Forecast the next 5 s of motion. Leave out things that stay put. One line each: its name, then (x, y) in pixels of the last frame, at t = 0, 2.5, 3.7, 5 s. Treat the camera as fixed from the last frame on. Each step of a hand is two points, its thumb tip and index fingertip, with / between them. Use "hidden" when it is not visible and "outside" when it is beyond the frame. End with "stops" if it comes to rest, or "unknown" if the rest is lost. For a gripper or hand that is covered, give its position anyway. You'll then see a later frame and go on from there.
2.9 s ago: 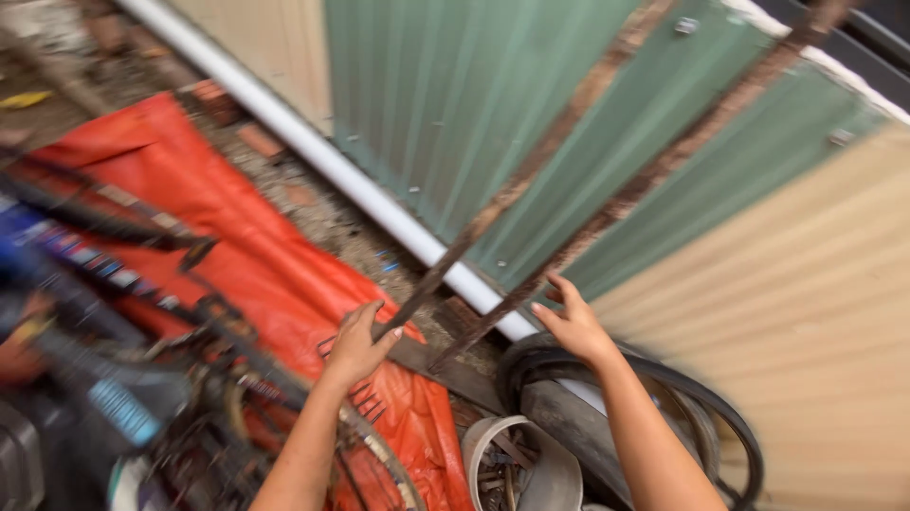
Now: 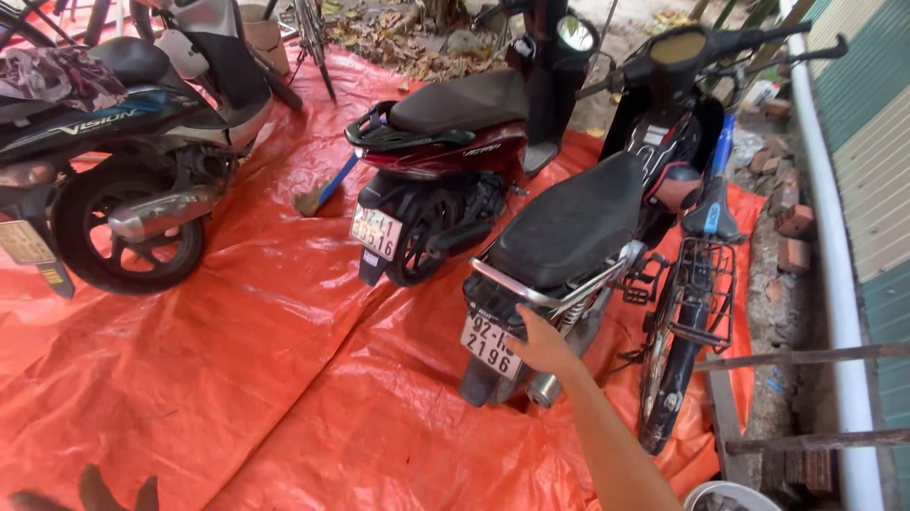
blue-handled straw broom: (336, 180) (304, 135) outside outside
left hand: (144, 468)/(82, 437) (166, 266)/(144, 253) outside outside
right hand: (504, 341)/(520, 303) (357, 138)/(360, 137) outside outside

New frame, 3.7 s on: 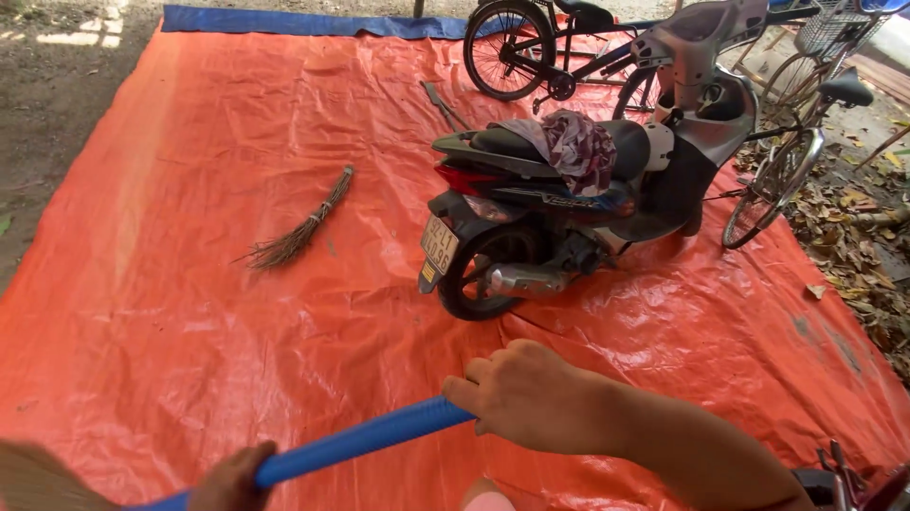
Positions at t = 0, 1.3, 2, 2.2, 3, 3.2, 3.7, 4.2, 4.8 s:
blue-handled straw broom: (291, 463) (304, 18) outside outside outside outside outside hidden hidden
left hand: (270, 467)/(274, 439) (235, 70)/(236, 68) (344, 10)/(344, 17) (380, 5)/(382, 13) outside outside outside outside outside
right hand: (482, 435)/(469, 397) (355, 50)/(343, 38) outside outside outside outside (464, 15)/(468, 19) outside outside

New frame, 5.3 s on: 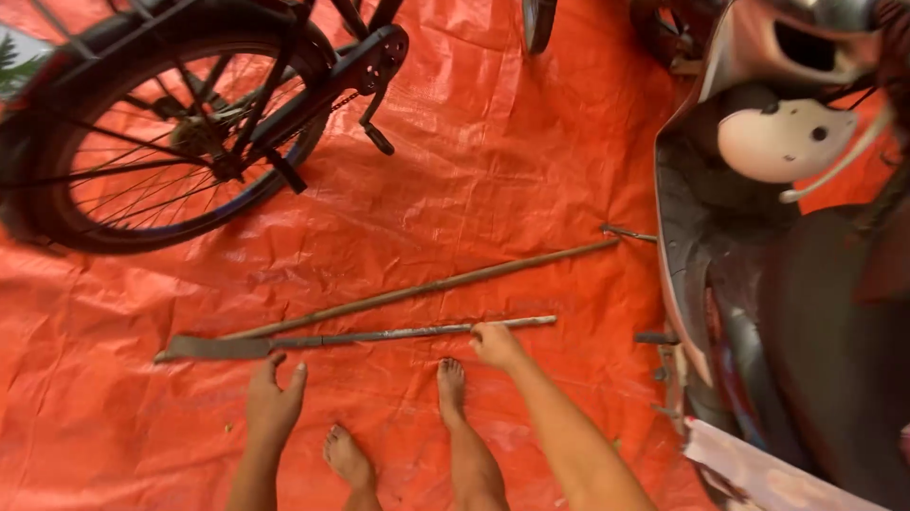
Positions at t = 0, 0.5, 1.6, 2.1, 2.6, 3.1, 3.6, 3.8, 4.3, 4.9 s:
long-handled machete: (363, 336) (369, 337) (401, 406) outside outside outside outside outside outside outside
left hand: (302, 365)/(282, 353) (334, 370)/(333, 372) (254, 396)/(277, 423) unknown
right hand: (470, 341)/(472, 329) (409, 347)/(412, 336) (400, 412)/(403, 403) outside outside outside outside outside outside outside

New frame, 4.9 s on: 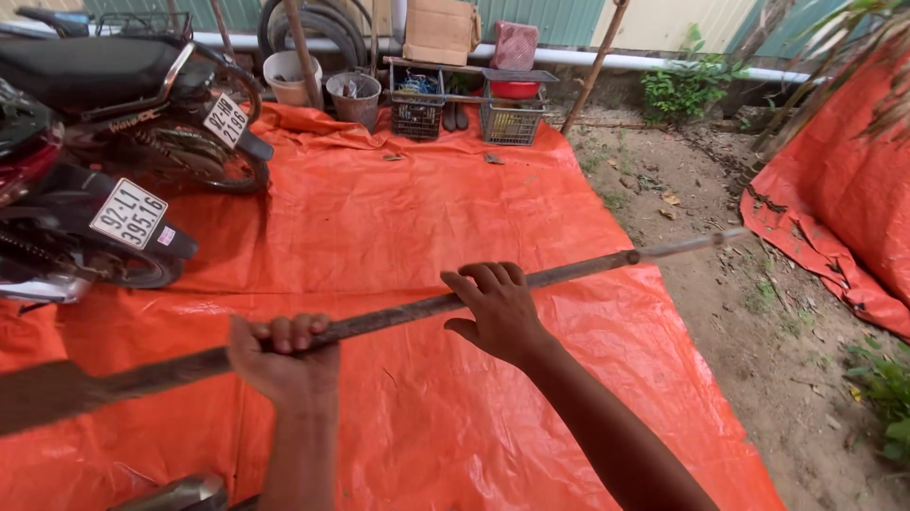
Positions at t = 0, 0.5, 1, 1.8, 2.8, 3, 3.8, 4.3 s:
long-handled machete: (373, 322) (320, 165) (324, 98) outside outside outside outside outside
left hand: (228, 320)/(262, 339) (164, 125)/(208, 142) (253, 78)/(267, 79) outside outside outside outside outside
right hand: (448, 322)/(447, 277) (372, 187)/(376, 180) (386, 102)/(388, 98) (405, 6)/outside outside outside outside outside

